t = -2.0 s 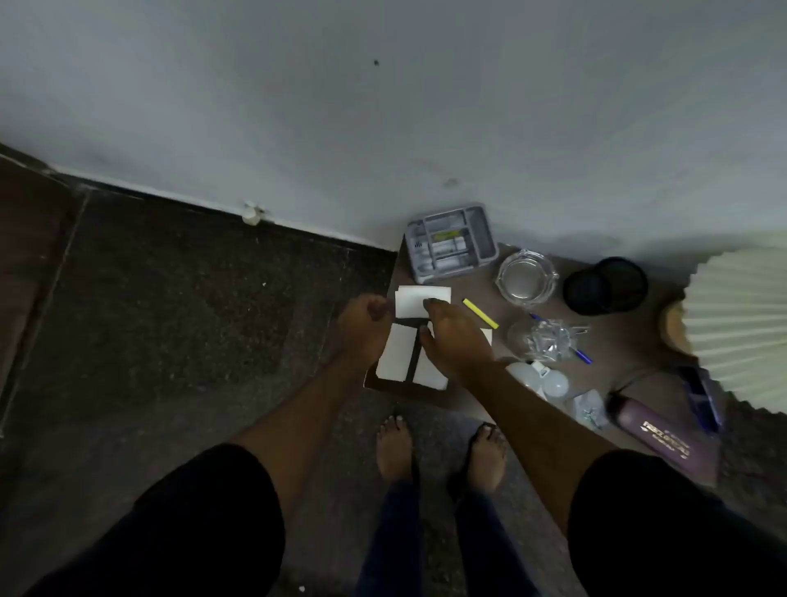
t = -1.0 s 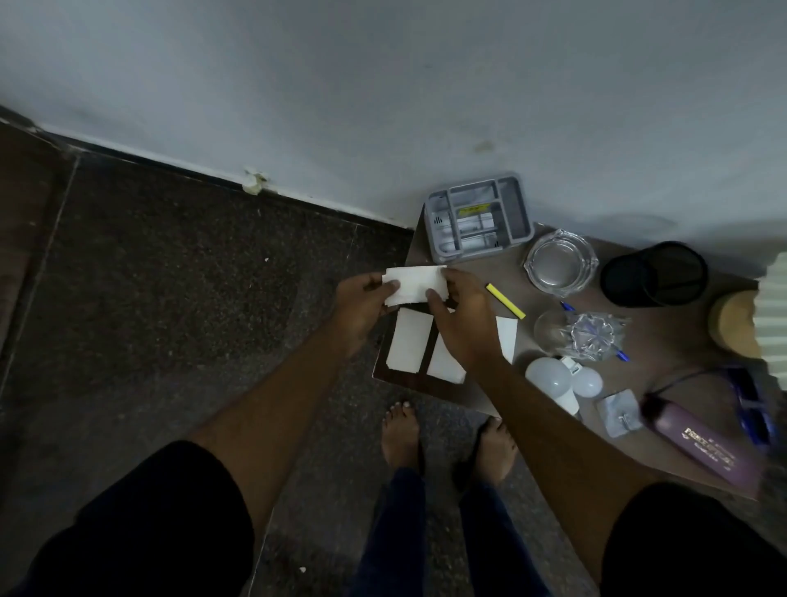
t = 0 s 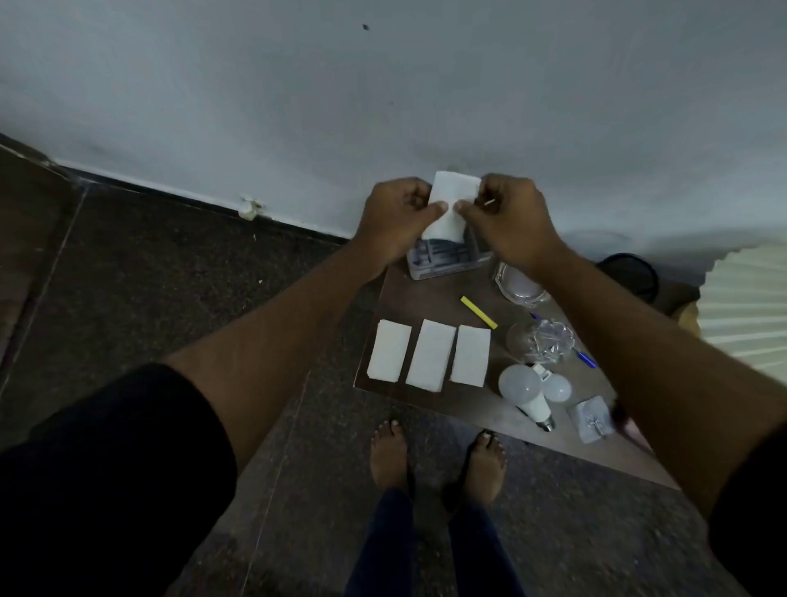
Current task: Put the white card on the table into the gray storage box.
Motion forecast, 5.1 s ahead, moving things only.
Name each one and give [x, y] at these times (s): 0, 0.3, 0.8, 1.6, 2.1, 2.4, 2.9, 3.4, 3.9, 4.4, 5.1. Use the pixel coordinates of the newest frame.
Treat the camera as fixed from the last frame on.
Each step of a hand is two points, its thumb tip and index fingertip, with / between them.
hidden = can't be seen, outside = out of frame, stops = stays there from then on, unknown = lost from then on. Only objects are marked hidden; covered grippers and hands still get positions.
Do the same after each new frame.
white folded paper card: [451, 206] [449, 190] [442, 194] [443, 209] stops
white folded paper card: [389, 351] [389, 351] [389, 351] [389, 351] [389, 351] [389, 351] [376, 345] [371, 340] [426, 304] [454, 216] [448, 230]
left hand: [437, 208]/[431, 206] [437, 193]/[429, 185] [433, 195]/[428, 190] [429, 209]/[427, 203] [373, 285]/[372, 280] [370, 336]/[364, 331] [370, 338]/[365, 336] [363, 338]/[363, 339] [414, 304]/[416, 302] [445, 217]/[437, 211] [436, 228]/[429, 226]
right hand: [461, 203]/[476, 212] [466, 185]/[468, 183] [455, 194]/[453, 191] [462, 203]/[462, 183] [429, 266]/[432, 265] [402, 337]/[408, 327] [378, 346]/[385, 324] [379, 342]/[389, 325] [440, 296]/[443, 299] [469, 212]/[470, 208] [461, 225]/[460, 219]

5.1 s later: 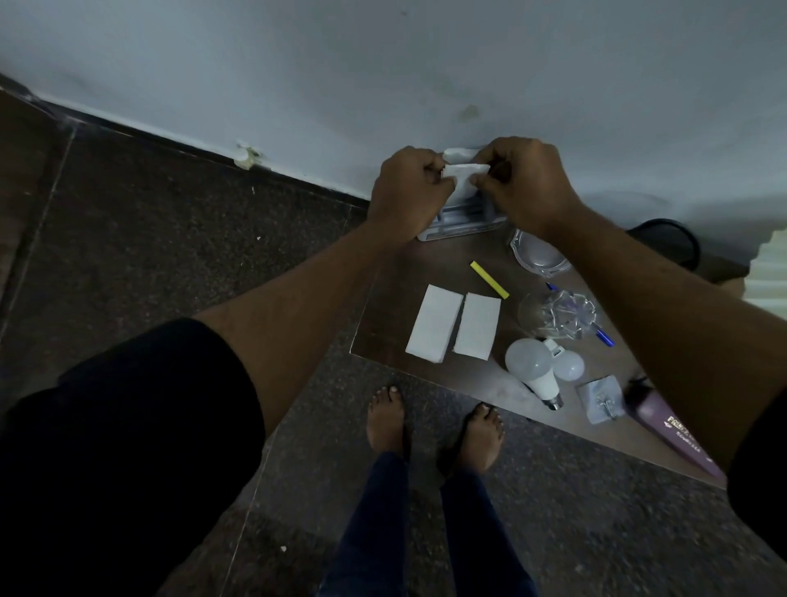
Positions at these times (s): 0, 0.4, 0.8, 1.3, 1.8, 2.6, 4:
white folded paper card: [434, 324] [434, 324] [434, 324] [434, 324] [434, 324] [430, 325] [378, 304]
left hand: [450, 181]/[441, 178] [449, 180]/[443, 169] [443, 179]/[443, 176] [443, 177]/[450, 178] [422, 180]/[429, 175] [383, 305]/[380, 300] [368, 297]/[371, 293]
right hand: [479, 178]/[477, 172] [476, 177]/[474, 173] [484, 173]/[480, 164] [487, 172]/[480, 162] [488, 172]/[487, 162] [432, 329]/[446, 296] [384, 303]/[396, 285]

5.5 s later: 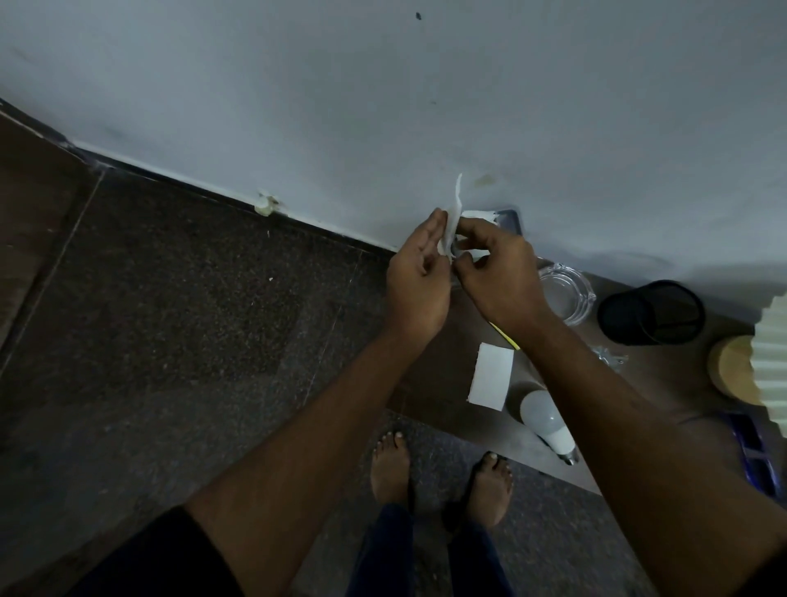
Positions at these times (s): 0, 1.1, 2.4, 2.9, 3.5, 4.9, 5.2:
white folded paper card: [453, 219] [436, 236] stops
white folded paper card: [491, 377] [491, 377] [483, 366] [416, 349] [391, 348] [541, 229] [542, 216]
left hand: [436, 258]/[430, 218] [432, 265]/[420, 237] [443, 361]/[445, 342] [379, 349]/[379, 333] [380, 336]/[381, 338] [532, 275]/[531, 230] [543, 267]/[538, 217]
right hand: [461, 250]/[449, 222] [449, 266]/[449, 240] [469, 391]/[481, 357] [412, 373]/[415, 338] [415, 353]/[407, 334] [564, 254]/[544, 227] [568, 242]/[544, 210]

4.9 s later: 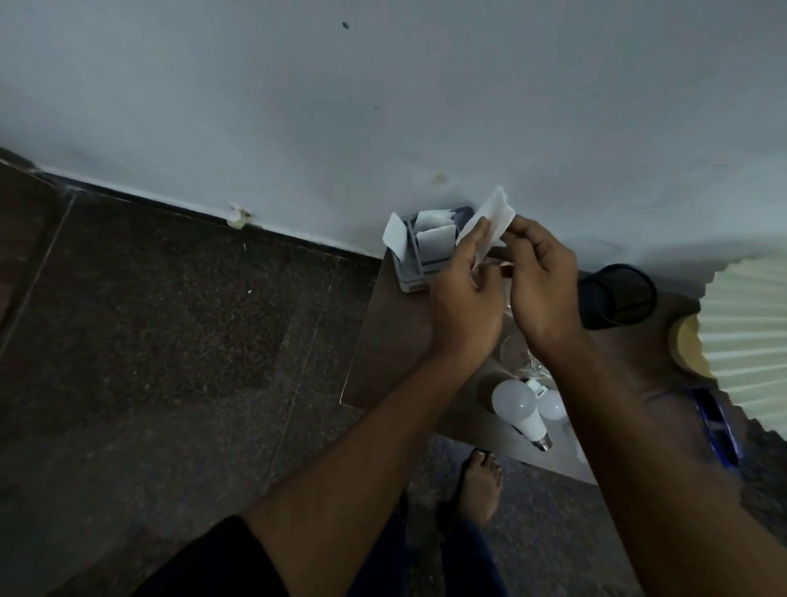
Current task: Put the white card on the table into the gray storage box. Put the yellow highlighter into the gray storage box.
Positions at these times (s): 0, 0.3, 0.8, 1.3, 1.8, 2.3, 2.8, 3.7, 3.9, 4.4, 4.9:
white folded paper card: [488, 222] [491, 210] [479, 226] [476, 248] stops
yellow highlighter: [472, 327] [472, 327] [472, 327] [472, 327] [472, 327] [472, 327] [459, 329] [463, 263] [452, 254] [440, 262] [449, 275]
left hand: [485, 267]/[481, 224] [497, 259]/[489, 211] [489, 259]/[476, 218] [479, 264]/[472, 224] [432, 335]/[435, 311] [440, 328]/[441, 306] [446, 311]/[438, 313] [424, 288]/[432, 285] [407, 315]/[414, 307] [404, 324]/[407, 314] [400, 308]/[401, 297]
right hand: [511, 245]/[491, 220] [516, 233]/[492, 204] [500, 232]/[496, 208] [504, 236]/[505, 210] [459, 319]/[459, 303] [476, 345]/[486, 326] [467, 346]/[469, 326] [472, 263]/[487, 250] [459, 249]/[468, 242] [438, 265]/[444, 253] [476, 282]/[500, 256]

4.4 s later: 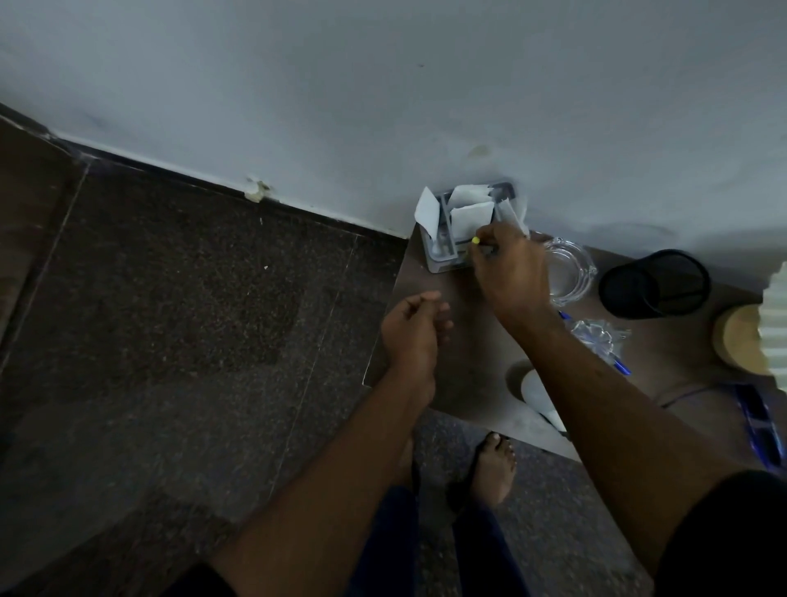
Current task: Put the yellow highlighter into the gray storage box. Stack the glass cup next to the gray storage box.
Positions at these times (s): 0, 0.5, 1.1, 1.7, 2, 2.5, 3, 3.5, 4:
yellow highlighter: [475, 243] [483, 258] stops
left hand: [435, 307]/[438, 296] [430, 289]/[432, 278] [460, 293]/[429, 247] [449, 291]/[430, 248] [448, 290]/[429, 249] [441, 303]/[409, 261] [522, 350]/[519, 316] [557, 330]/[562, 321] [560, 329]/[568, 335]
right hand: [474, 245]/[480, 232] [516, 265]/[546, 237] [488, 254]/[529, 224] [480, 293]/[515, 260] [479, 301]/[514, 261] [482, 299]/[529, 265] [589, 333]/[619, 306] [648, 340]/[652, 328] [612, 315]/[587, 324]

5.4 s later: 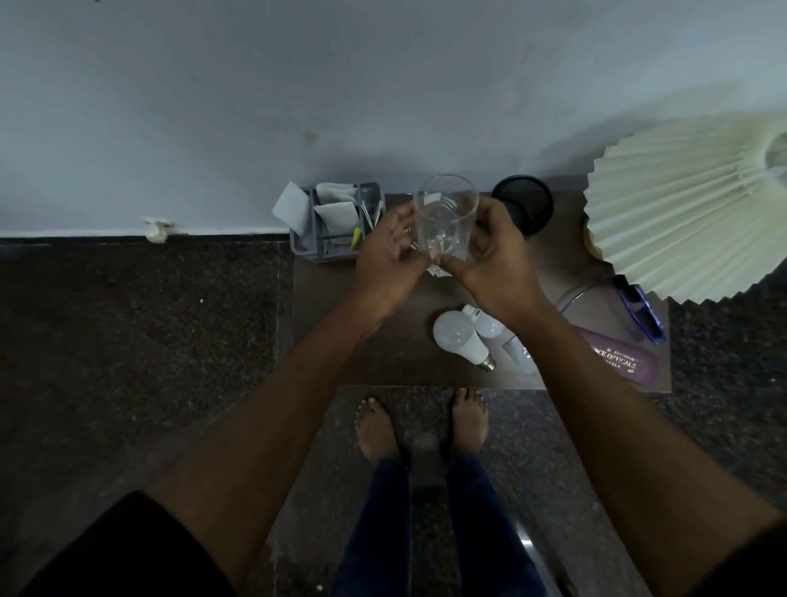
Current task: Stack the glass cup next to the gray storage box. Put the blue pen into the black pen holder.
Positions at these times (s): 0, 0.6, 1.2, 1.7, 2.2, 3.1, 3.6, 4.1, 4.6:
blue pen: [505, 290] [505, 290] [505, 290] [505, 290] [505, 290] hidden hidden [543, 288] [560, 298]
clear pen cap with blue tip: [503, 265] [503, 265] [503, 265] [503, 265] [503, 265] [503, 265] [493, 269] [481, 274] [470, 287]
left hand: [434, 258]/[419, 214] [435, 234]/[417, 201] [433, 238]/[413, 206] [443, 241]/[416, 205] [469, 294]/[478, 276] [492, 272]/[491, 269] [491, 265]/[494, 250] [481, 285]/[480, 276] [466, 298]/[468, 287]
right hand: [430, 258]/[460, 206] [431, 226]/[454, 185] [428, 232]/[451, 196] [442, 239]/[461, 202] [528, 294]/[531, 282] [511, 287]/[505, 284] [511, 291]/[509, 290] [562, 288]/[557, 286] [585, 301]/[582, 301]

